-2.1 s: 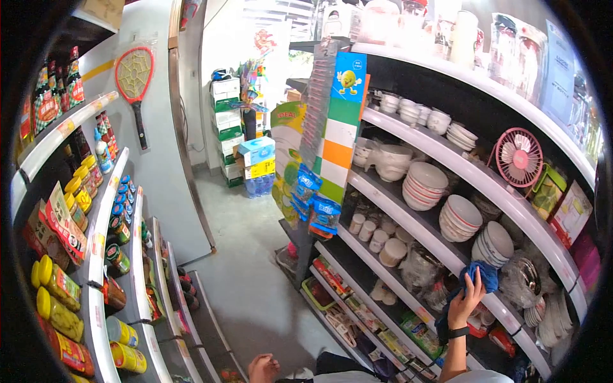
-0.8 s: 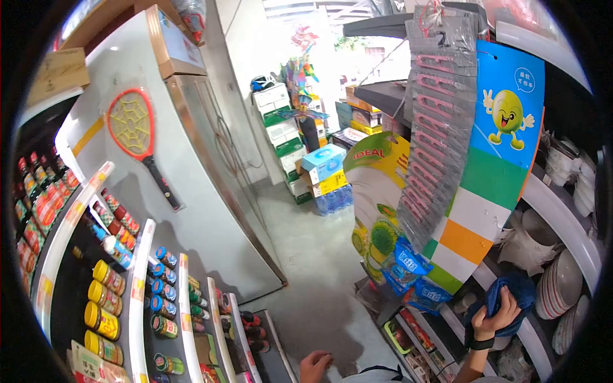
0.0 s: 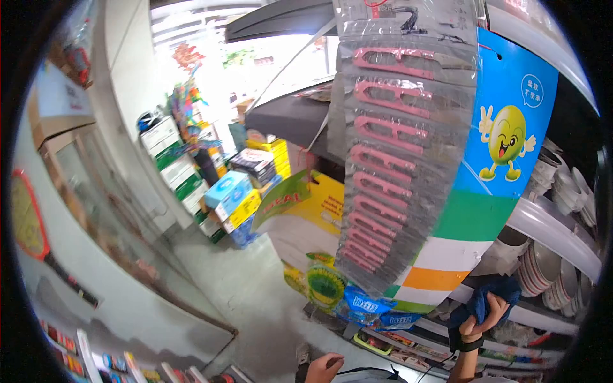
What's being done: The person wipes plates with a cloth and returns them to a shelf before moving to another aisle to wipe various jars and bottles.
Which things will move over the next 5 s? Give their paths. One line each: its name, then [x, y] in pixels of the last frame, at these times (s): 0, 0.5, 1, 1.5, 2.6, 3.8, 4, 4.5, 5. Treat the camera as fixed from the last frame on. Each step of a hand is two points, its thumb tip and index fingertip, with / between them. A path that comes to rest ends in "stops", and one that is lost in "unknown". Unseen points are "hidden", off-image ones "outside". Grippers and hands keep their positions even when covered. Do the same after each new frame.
blue cloth: [490, 297] [481, 303] [474, 357] [362, 203] [367, 242] [379, 263] [380, 268] [365, 335] [214, 257]
left hand: [339, 361]/[339, 357] [308, 323]/[312, 321] [309, 317]/[314, 314] [283, 316]/[290, 309] [257, 308]/[261, 305] [226, 297]/[229, 297] [236, 286]/[238, 285] [232, 240]/[235, 239] [229, 238]/[235, 235]
right hand: [474, 315]/[490, 295] [488, 301]/[499, 288] [500, 364]/[516, 350] [365, 229]/[354, 208] [367, 262]/[362, 247] [377, 278]/[391, 272] [380, 280]/[402, 275] [386, 345]/[400, 338] [197, 261]/[195, 268]

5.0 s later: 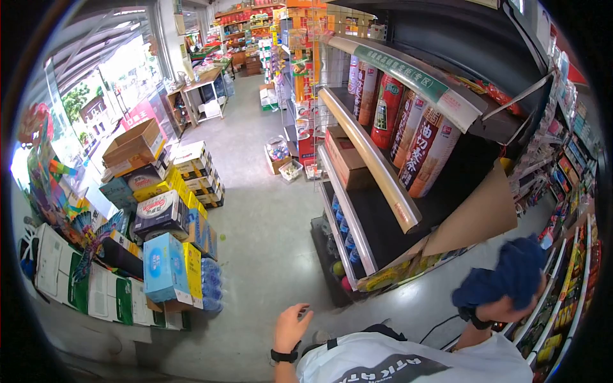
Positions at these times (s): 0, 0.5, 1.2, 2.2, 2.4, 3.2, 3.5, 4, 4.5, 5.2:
blue cloth: [508, 274] [395, 244] [412, 287] [520, 287] [533, 306] hidden hidden hidden [584, 285] [583, 283]
left hand: [311, 314]/[306, 306] [301, 333]/[297, 326] [346, 321]/[342, 312] [504, 315]/[511, 305] [515, 324]/[528, 316] [535, 296]/[542, 294] [538, 261]/[543, 258] [539, 247]/[541, 246] [563, 253]/[564, 255] unknown
right hand: [515, 288]/[532, 276] [406, 245]/[403, 232] [418, 291]/[415, 282] [518, 297]/[521, 289] [532, 314]/[534, 307] unknown

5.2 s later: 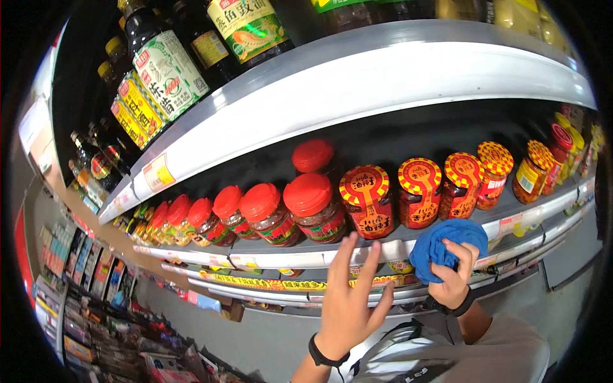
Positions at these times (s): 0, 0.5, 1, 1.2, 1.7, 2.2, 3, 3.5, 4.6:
blue cloth: [446, 247] [447, 251] [448, 259] [407, 316] [345, 341] [364, 336] [377, 344] [377, 343] [383, 352]
left hand: [387, 283]/[376, 243] [380, 241]/[359, 194] [395, 307]/[393, 278] [403, 340]/[413, 311] [335, 353]/[338, 330] [349, 345]/[356, 325] [354, 342]/[370, 327] [355, 344]/[372, 328] [361, 353]/[375, 334]
right hand: [432, 270]/[430, 267] [439, 274]/[433, 265] [442, 286]/[439, 276] [404, 331]/[408, 323] [428, 337]/[428, 336] [421, 345]/[422, 342] [433, 366]/[434, 364] [432, 369]/[433, 366] outside

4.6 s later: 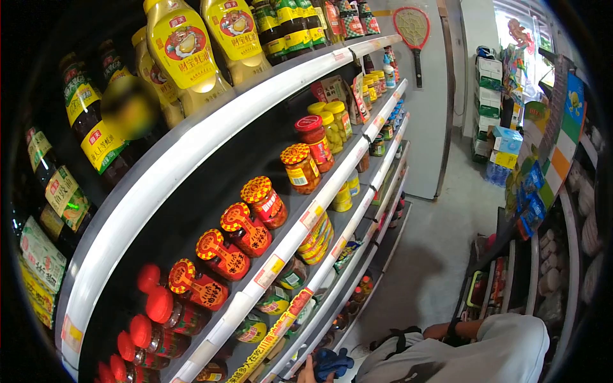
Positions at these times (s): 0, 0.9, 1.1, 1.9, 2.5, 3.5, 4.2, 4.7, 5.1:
blue cloth: [331, 363] [330, 363] [336, 362] [334, 361] [320, 376] [293, 353] [274, 368] [249, 304] [235, 325]
left hand: [320, 378]/[308, 359] [331, 377]/[308, 360] [331, 377]/[312, 356] [329, 377]/[315, 355] outside/[303, 372] [304, 358]/[280, 357] [298, 371]/[261, 367] outside outside
right hand: [422, 344]/[422, 343] [441, 332]/[435, 335] [450, 334]/[444, 332] [443, 334]/[437, 343] [400, 334]/[397, 330] [319, 369]/[303, 346] [293, 376]/[270, 353] [256, 314]/[251, 296] [239, 328]/[233, 316]

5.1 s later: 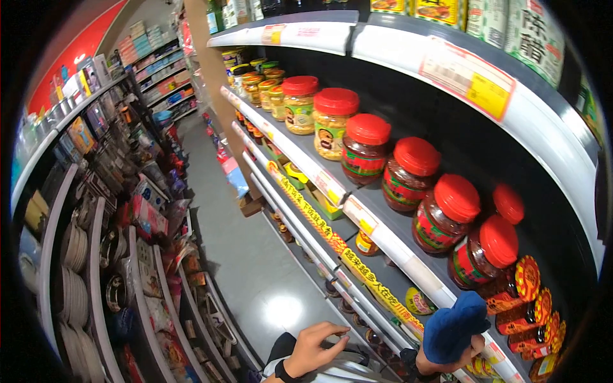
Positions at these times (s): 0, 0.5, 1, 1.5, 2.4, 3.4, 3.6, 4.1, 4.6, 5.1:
blue cloth: [455, 327] [455, 310] [292, 175] [298, 165] [238, 112] [234, 105] [229, 101] [222, 115] [212, 149] [214, 167]
left hand: [346, 339]/[346, 331] [296, 295]/[298, 288] [194, 257]/[193, 253] [179, 241]/[180, 240] [174, 172]/[175, 171] [211, 141]/[214, 138] [213, 128]/[215, 126] [215, 113]/[217, 110] [225, 92]/[228, 79] [233, 85]/[233, 69]
right hand: [447, 325]/[470, 334] [441, 309]/[459, 323] [292, 188]/[285, 166] [298, 163]/[297, 147] [239, 116]/[236, 104] [234, 113]/[230, 102] [228, 109]/[226, 97] [216, 122]/[219, 114] [206, 153]/[211, 150] [207, 172]/[213, 169]

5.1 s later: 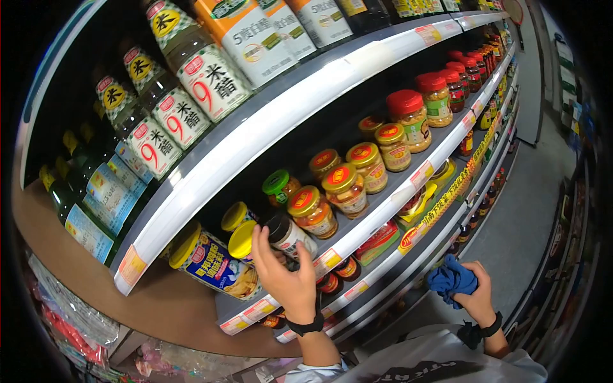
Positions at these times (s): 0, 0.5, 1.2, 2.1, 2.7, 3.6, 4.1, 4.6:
blue cloth: [451, 280] [474, 280] [435, 317] [382, 358] [481, 343] [555, 285] [534, 192] [491, 172]
white seasoning jar with black lid: [290, 238] [292, 251] [411, 312] [374, 337] [455, 329] [536, 280] [513, 196] [474, 173]
left hand: [298, 246]/[267, 227] [319, 247]/[273, 255] [401, 326]/[399, 296] [358, 346]/[365, 328] [458, 343]/[461, 322] [540, 286]/[545, 258] [518, 200]/[513, 181] [486, 174]/[466, 155]
right hand: [456, 294]/[461, 270] [475, 294]/[481, 271] [425, 332]/[444, 297] [374, 358]/[395, 335] [475, 350]/[488, 325] [554, 283]/[558, 269] [531, 190]/[532, 180] [497, 169]/[487, 160]

